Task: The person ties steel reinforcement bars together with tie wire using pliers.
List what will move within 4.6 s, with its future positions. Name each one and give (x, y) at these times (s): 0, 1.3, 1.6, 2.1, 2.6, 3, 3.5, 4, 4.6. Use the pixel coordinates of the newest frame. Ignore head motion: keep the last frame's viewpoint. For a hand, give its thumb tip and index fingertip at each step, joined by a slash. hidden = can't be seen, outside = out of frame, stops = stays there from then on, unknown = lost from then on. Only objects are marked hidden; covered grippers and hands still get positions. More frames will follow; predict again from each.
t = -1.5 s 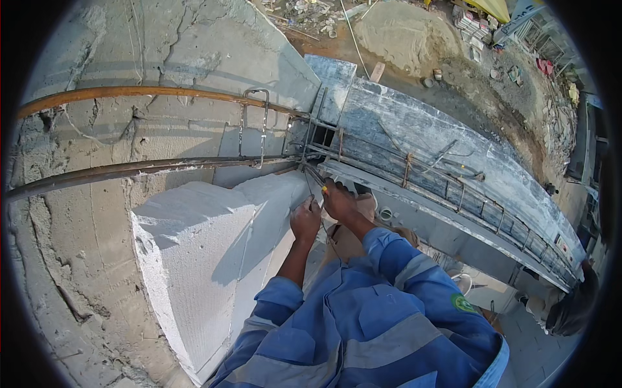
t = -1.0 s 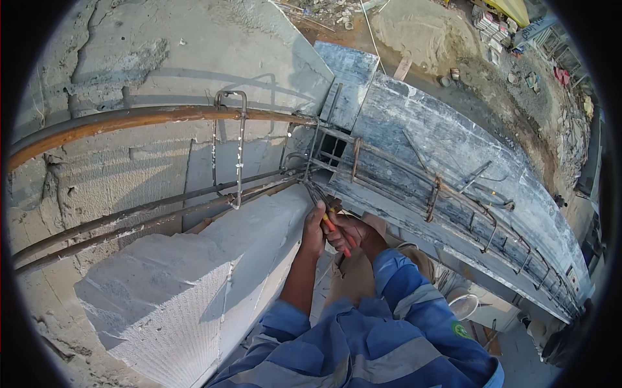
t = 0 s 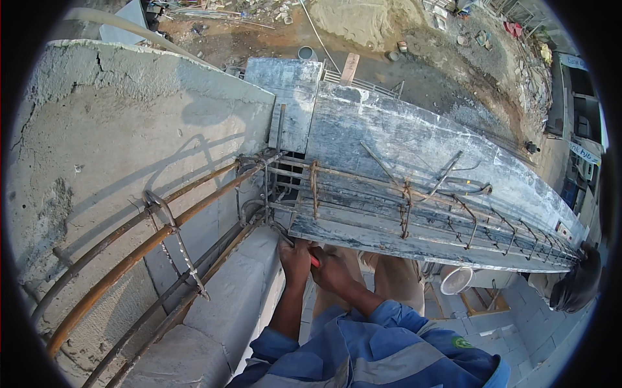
left hand: (304, 233)/(302, 228) (302, 236)/(307, 241) (300, 237)/(306, 236) (297, 234)/(302, 244) (294, 240)/(298, 243) (305, 236)/(304, 237) (277, 234)/(281, 246) (283, 228)/(291, 237) (287, 235)/(292, 237)
right hand: (312, 266)/(315, 247) (311, 278)/(313, 280) (315, 272)/(320, 254) (312, 285)/(314, 273) (324, 287)/(323, 280) (316, 272)/(323, 261) (300, 279)/(301, 272) (299, 260)/(298, 279) (302, 274)/(301, 283)

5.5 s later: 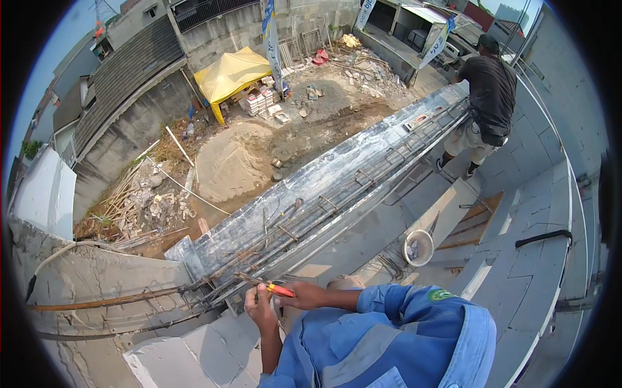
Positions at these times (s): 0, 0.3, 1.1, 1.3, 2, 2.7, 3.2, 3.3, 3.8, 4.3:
red-handled pliers: (270, 286) (282, 281) (301, 217) (292, 212) (286, 193) (292, 197) stops
left hand: (260, 286)/(265, 287) (266, 286)/(269, 288) (162, 279)/(167, 277) (205, 295)/(210, 296) (233, 256)/(233, 258) (241, 258)/(238, 260) (248, 262)/(245, 261) stops
right hand: (278, 303)/(279, 295) (287, 291)/(284, 298) (309, 229)/(315, 220) (301, 219)/(309, 208) (294, 208)/(294, 196) (278, 232)/(277, 229) (290, 233)/(292, 233) (290, 234)/(292, 234) (273, 241)/(276, 242) (276, 232)/(281, 233)

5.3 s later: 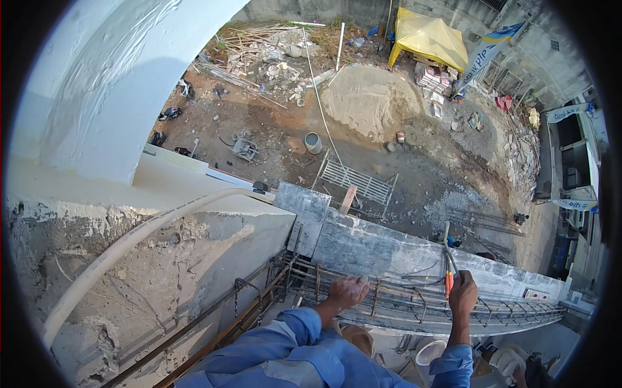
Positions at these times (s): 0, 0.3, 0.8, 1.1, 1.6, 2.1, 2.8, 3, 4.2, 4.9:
bent steel rod: (449, 250) (423, 315) (428, 354) (430, 354) (431, 347) (417, 346) (436, 360) (440, 364) (439, 361) (448, 360)
left hand: (367, 287)/(363, 282) (368, 283)/(363, 282) (363, 277)/(359, 271) (359, 271)/(354, 264) (361, 276)/(355, 267) (359, 279)/(353, 273) (355, 271)/(347, 267) (357, 271)/(348, 266) (374, 295)/(364, 294) (372, 316)/(368, 303)
right hand: (458, 275)/(459, 277) (410, 341)/(401, 348) (422, 367)/(409, 368) (425, 368)/(413, 370) (417, 365)/(414, 367) (404, 364)/(407, 361) (414, 374)/(416, 371) (418, 376)/(420, 373) (419, 363)/(424, 362) (429, 361)/(436, 363)

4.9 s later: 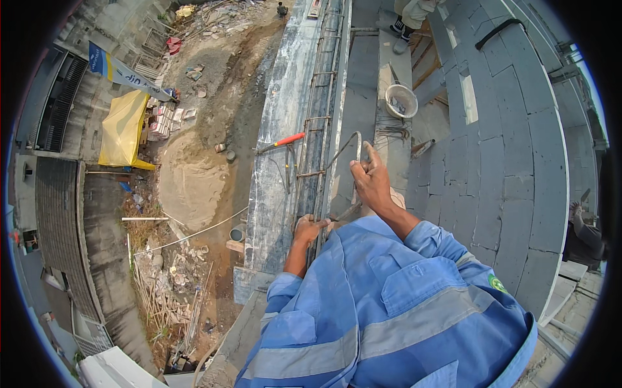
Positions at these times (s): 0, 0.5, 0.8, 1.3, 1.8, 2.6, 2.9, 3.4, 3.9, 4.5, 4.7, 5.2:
bent steel rod: (357, 135) (333, 183) (335, 176) (334, 167) (330, 174) (330, 138) (286, 142) (315, 141) (402, 86) (397, 48) (388, 33) (353, 16)
left hand: (329, 219)/(320, 223) (331, 222)/(321, 221) (336, 221)/(322, 221) (322, 222)/(321, 230) (322, 219)/(321, 226) (326, 216)/(327, 224) (326, 216)/(327, 224) (324, 222)/(323, 229) (313, 232)/(309, 240) (327, 132)/(316, 128) (329, 142)/(316, 137) (325, 144)/(320, 150)
right hand: (355, 165)/(367, 145) (335, 197)/(342, 183) (336, 183)/(340, 182) (338, 174)/(338, 178) (337, 174)/(336, 178) (343, 138)/(345, 140) (321, 161)/(316, 141) (346, 157)/(348, 155) (416, 124)/(415, 118) (402, 79)/(399, 77) (391, 59)/(388, 59) (355, 30)/(355, 31)

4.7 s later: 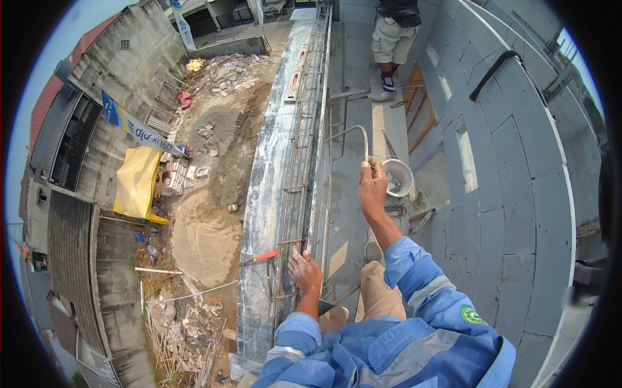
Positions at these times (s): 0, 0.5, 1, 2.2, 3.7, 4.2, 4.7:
bent steel rod: (361, 128) (326, 102) (322, 94) (336, 114) (311, 114) (311, 118) (300, 133)
left hand: (307, 254)/(294, 249) (303, 256)/(300, 260) (307, 257)/(306, 261) (303, 255)/(301, 259) (308, 257)/(309, 261) stops
right hand: (364, 164)/(363, 160) (328, 121)/(330, 120) (325, 106)/(330, 102) (345, 147)/(344, 143) (322, 102)/(319, 99) (320, 102)/(319, 97) (319, 111)/(319, 112)

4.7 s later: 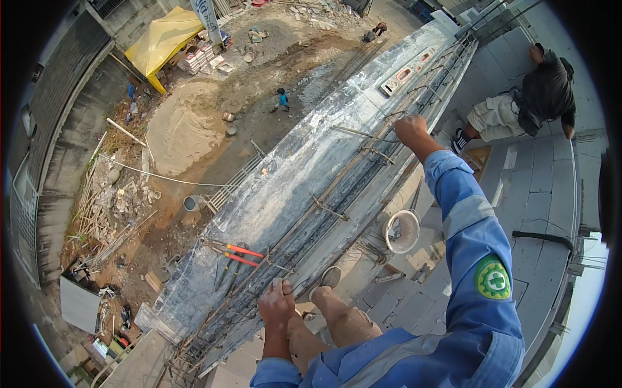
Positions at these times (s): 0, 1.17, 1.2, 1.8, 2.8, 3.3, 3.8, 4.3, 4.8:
bent steel rod: (367, 136) (382, 119) (382, 120) (385, 119) (386, 128) (393, 122) (387, 119) (418, 127) (412, 143)
short piece of tie wire: hidden hidden hidden hidden (271, 288) (267, 285) (265, 278) (275, 269) (276, 275)
left hand: (287, 283)/(284, 284) (283, 285)/(280, 287) (283, 285)/(280, 287) (283, 285)/(280, 285) (278, 285)/(274, 286) (273, 282)/(270, 286) (273, 288)/(267, 282) (280, 277)/(276, 279) (280, 274)/(275, 276)
right hand: (405, 135)/(404, 135) (421, 123)/(421, 125) (422, 123)/(422, 124) (425, 125)/(425, 124) (411, 124)/(416, 122) (408, 124)/(413, 123) (406, 126)/(410, 125) (428, 129)/(444, 130) unknown

